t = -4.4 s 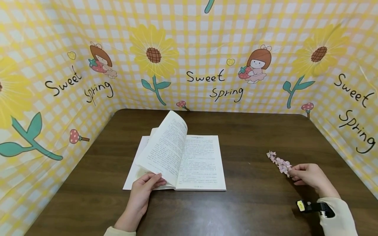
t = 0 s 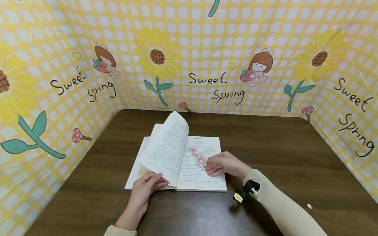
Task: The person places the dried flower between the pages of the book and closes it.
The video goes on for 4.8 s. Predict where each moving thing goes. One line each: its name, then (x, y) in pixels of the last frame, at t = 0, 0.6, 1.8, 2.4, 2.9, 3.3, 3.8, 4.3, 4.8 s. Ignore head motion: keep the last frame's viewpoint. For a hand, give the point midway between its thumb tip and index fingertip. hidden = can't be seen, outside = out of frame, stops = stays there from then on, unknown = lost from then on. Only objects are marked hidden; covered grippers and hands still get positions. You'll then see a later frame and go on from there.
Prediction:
left hand: (157, 174) (157, 174) (157, 174) (153, 173) (156, 173) (153, 173) (147, 172) (140, 166) (138, 166)
right hand: (200, 162) (207, 163) (224, 169) stops

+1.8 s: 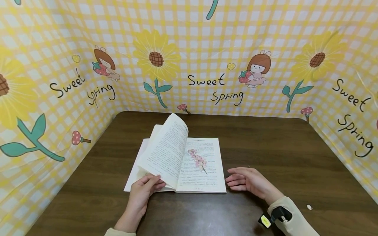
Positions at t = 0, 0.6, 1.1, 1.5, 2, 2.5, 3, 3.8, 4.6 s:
left hand: (156, 176) (152, 174) (155, 174) (152, 174) (146, 174) (139, 168) (137, 168) (135, 170) (135, 156)

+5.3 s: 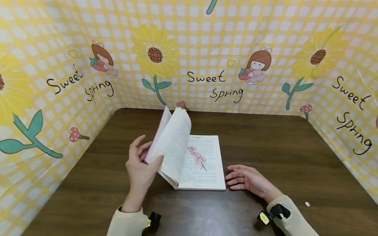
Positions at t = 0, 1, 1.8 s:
book with magenta cover: (185, 155) (199, 158) hidden
left hand: (149, 146) (209, 169) unknown
right hand: (223, 168) (236, 162) unknown

